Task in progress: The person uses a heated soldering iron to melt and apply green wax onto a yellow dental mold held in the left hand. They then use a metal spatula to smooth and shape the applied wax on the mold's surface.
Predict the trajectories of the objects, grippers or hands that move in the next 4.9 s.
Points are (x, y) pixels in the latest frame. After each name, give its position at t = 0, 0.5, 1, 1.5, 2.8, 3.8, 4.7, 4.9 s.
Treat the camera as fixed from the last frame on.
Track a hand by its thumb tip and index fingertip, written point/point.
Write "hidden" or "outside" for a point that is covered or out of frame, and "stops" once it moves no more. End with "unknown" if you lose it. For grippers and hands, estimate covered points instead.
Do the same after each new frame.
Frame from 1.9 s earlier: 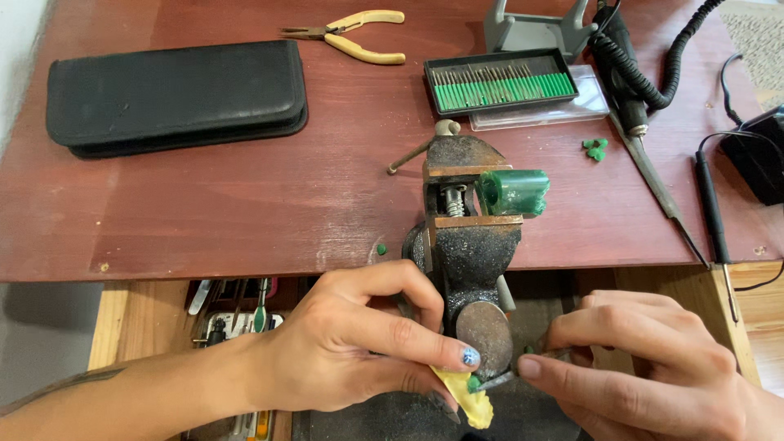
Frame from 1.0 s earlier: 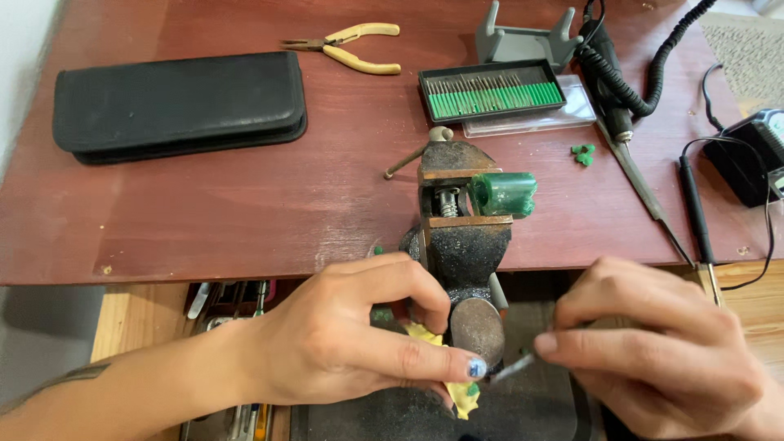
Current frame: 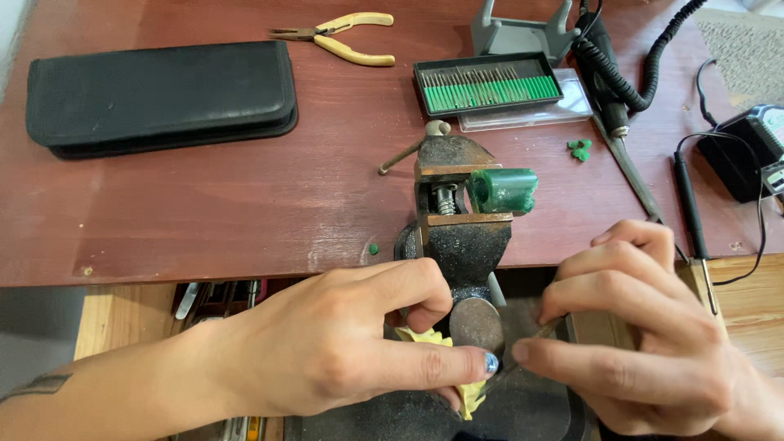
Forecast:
left hand: (446, 375)/(484, 372) (467, 373)/(410, 338) (464, 380)/(423, 350) (468, 371)/(412, 337) (461, 373)/(412, 336) (464, 378)/(425, 339) (463, 381)/(434, 348) (466, 379)/(429, 342)
right hand: (569, 359)/(513, 354) (575, 345)/(523, 346) (575, 360)/(516, 352) (573, 364)/(516, 354) (579, 359)/(528, 347) stops

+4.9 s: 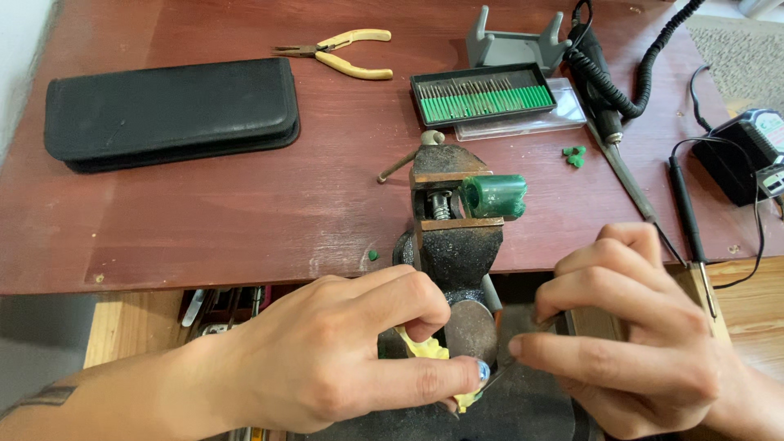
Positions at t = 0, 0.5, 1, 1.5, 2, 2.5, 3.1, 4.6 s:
yellow dental mold: (434, 352) (434, 351) (433, 352) (434, 352) (435, 353) (457, 389) stops
thin metal spatula file: (544, 327) (539, 335) (546, 320) (538, 319) (533, 334) (539, 333) (528, 344) (530, 374)
left hand: (459, 380)/(423, 344) (457, 379)/(420, 342) (457, 380)/(421, 344) (457, 383)/(419, 344) (458, 384)/(420, 342) (453, 380)/(476, 362) (455, 380)/(472, 364) (446, 382)/(461, 367)
right hand: (561, 350)/(516, 345) (558, 358)/(510, 355) (558, 352)/(517, 346) (546, 344)/(513, 343) (552, 368)/(509, 353) (567, 362)/(521, 353) (559, 373)/(506, 362) (541, 417)/(499, 382)

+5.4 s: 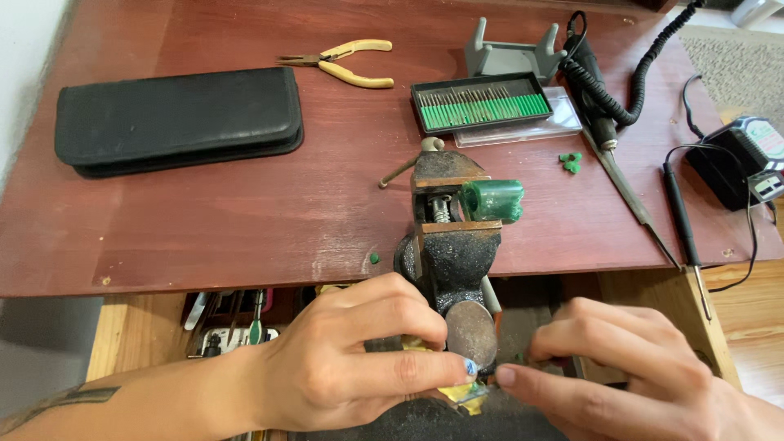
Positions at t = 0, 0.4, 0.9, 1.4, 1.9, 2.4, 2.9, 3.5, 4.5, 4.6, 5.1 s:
thin metal spatula file: (529, 366) (528, 351) (533, 339) (534, 337) (539, 338) (545, 342) (541, 349) (537, 331) (528, 350) (519, 345) (536, 373)
right hand: (528, 384)/(499, 374) (544, 377)/(498, 359) (549, 362)/(502, 350) (551, 357)/(502, 349) (553, 367)/(507, 350) (558, 376)/(512, 358) (551, 383)/(508, 366) (550, 356)/(517, 346) (545, 371)/(499, 361) (540, 368)/(490, 358) (559, 374)/(540, 358)

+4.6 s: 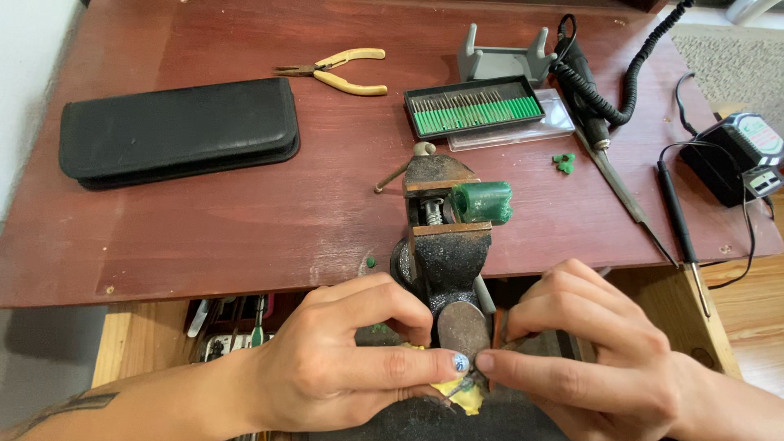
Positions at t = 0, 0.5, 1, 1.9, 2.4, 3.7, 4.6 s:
yellow dental mold: (451, 390) (458, 392) (441, 382) (442, 383) (446, 394) (432, 419) (414, 383)
thin metal spatula file: (510, 343) (529, 370) (491, 383) (482, 376) (532, 340) (518, 300) (510, 364)
left hand: (441, 384)/(459, 364) (446, 387)/(465, 366) (446, 393)/(461, 352) (454, 385)/(463, 357) (436, 418)/(447, 367) outside/(437, 349) outside/(420, 320)
right hand: (529, 364)/(481, 357) (551, 371)/(531, 356) (517, 388)/(500, 377) (515, 376)/(490, 368) (554, 350)/(544, 328) (517, 359)/(497, 316) (532, 370)/(521, 357)

